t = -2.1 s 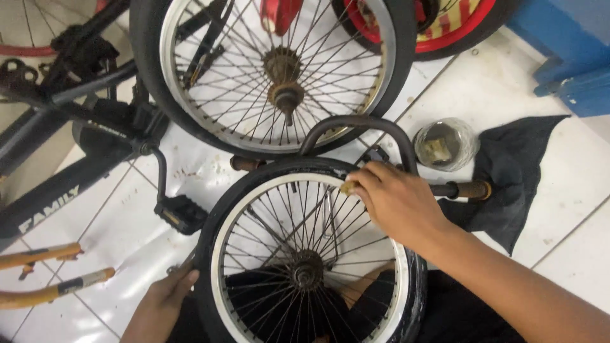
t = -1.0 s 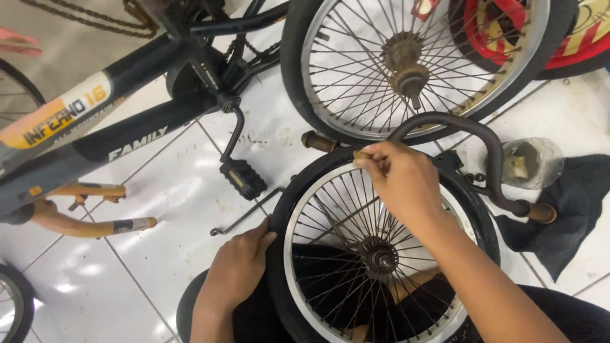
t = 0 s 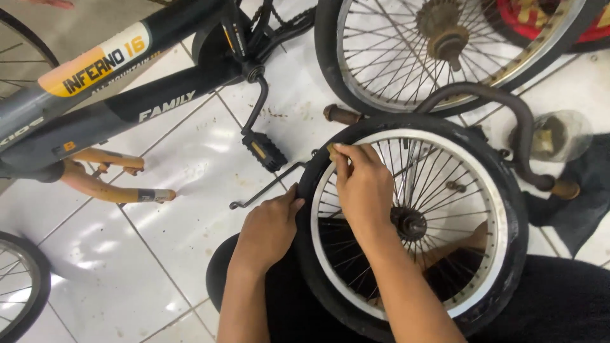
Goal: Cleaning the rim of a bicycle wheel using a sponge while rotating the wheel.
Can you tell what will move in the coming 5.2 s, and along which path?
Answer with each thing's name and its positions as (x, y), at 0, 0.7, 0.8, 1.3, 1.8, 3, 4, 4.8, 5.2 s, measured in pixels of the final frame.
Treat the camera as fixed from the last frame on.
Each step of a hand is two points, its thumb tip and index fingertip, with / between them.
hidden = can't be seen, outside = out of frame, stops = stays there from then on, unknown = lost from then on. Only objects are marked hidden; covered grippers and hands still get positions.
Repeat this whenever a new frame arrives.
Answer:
small yellow sponge: (333, 149) (306, 202) (305, 224) (308, 250) (312, 265) (376, 317) (395, 320) (373, 318) (363, 316)
left hand: (298, 201)/(293, 192) (294, 208)/(293, 193) (293, 208)/(292, 193) (289, 208)/(292, 192) (291, 215)/(293, 196) (293, 215)/(293, 192) (301, 232)/(287, 205) stops
right hand: (337, 157)/(336, 149) (314, 209)/(308, 207) (313, 224)/(307, 223) (317, 254)/(311, 253) (319, 267)/(314, 265) (385, 326)/(379, 312) (407, 332)/(395, 317) (380, 324)/(372, 314) (372, 321)/(365, 310)

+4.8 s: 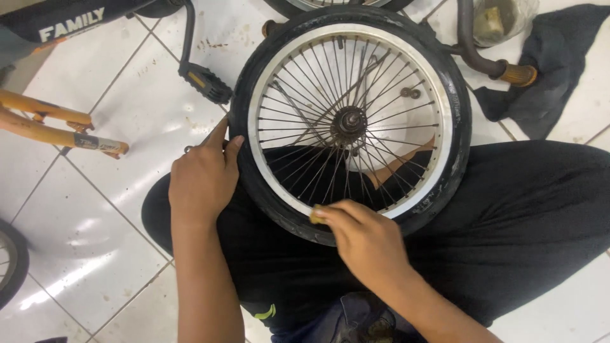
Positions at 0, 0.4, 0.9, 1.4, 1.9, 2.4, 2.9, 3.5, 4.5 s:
small yellow sponge: (317, 215) (308, 216) (274, 193) (257, 174) (267, 191) (314, 221) (392, 213) (411, 201) (444, 164)
bicycle wheel with silver rim and black tire: (350, 123) (350, 124) (350, 124) (342, 123) (346, 123) (352, 125) (347, 123) (338, 128) (336, 131)
right hand: (325, 220)/(316, 211) (316, 218)/(310, 210) (286, 197)/(279, 190) (266, 175)/(263, 172) (275, 191)/(272, 189) (324, 220)/(314, 213) (401, 220)/(389, 209) (425, 213)/(414, 198) (458, 177)/(450, 167)

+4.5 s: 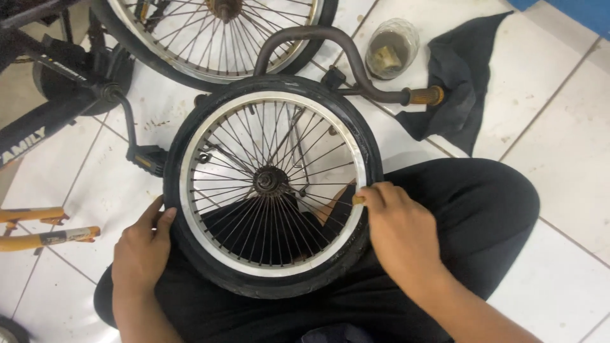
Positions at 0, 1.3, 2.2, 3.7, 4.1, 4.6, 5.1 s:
small yellow sponge: (358, 199) hidden (354, 187) (359, 189) (357, 155) (358, 163) (358, 163)
right hand: (374, 208)/(363, 201) (384, 194)/(370, 192) (383, 195)/(359, 182) (373, 183)/(361, 188) (392, 166)/(359, 159) (388, 171)/(359, 167) (382, 166)/(357, 168)

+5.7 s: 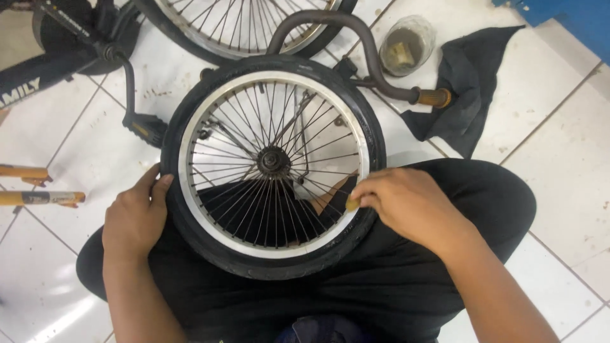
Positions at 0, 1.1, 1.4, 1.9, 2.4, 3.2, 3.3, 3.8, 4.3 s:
small yellow sponge: (353, 203) (225, 259) (192, 242) (190, 235) (190, 237) (181, 207) (187, 218) (236, 186) (217, 204)
right hand: (361, 202)/(351, 201) (230, 255)/(227, 250) (197, 238)/(194, 233) (196, 234)/(194, 230) (196, 234)/(193, 230) (190, 208)/(186, 203) (195, 220)/(193, 215) (241, 195)/(244, 189) (223, 212)/(221, 203)

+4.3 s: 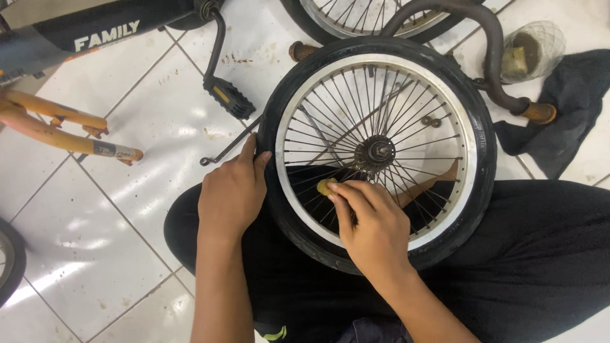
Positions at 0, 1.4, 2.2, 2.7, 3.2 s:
small yellow sponge: (325, 187) (324, 207) (341, 250) (345, 212) (320, 236)
right hand: (331, 196)/(329, 187) (338, 215)/(331, 207) (355, 249)/(344, 239) (359, 221)/(349, 210) (336, 241)/(325, 230)

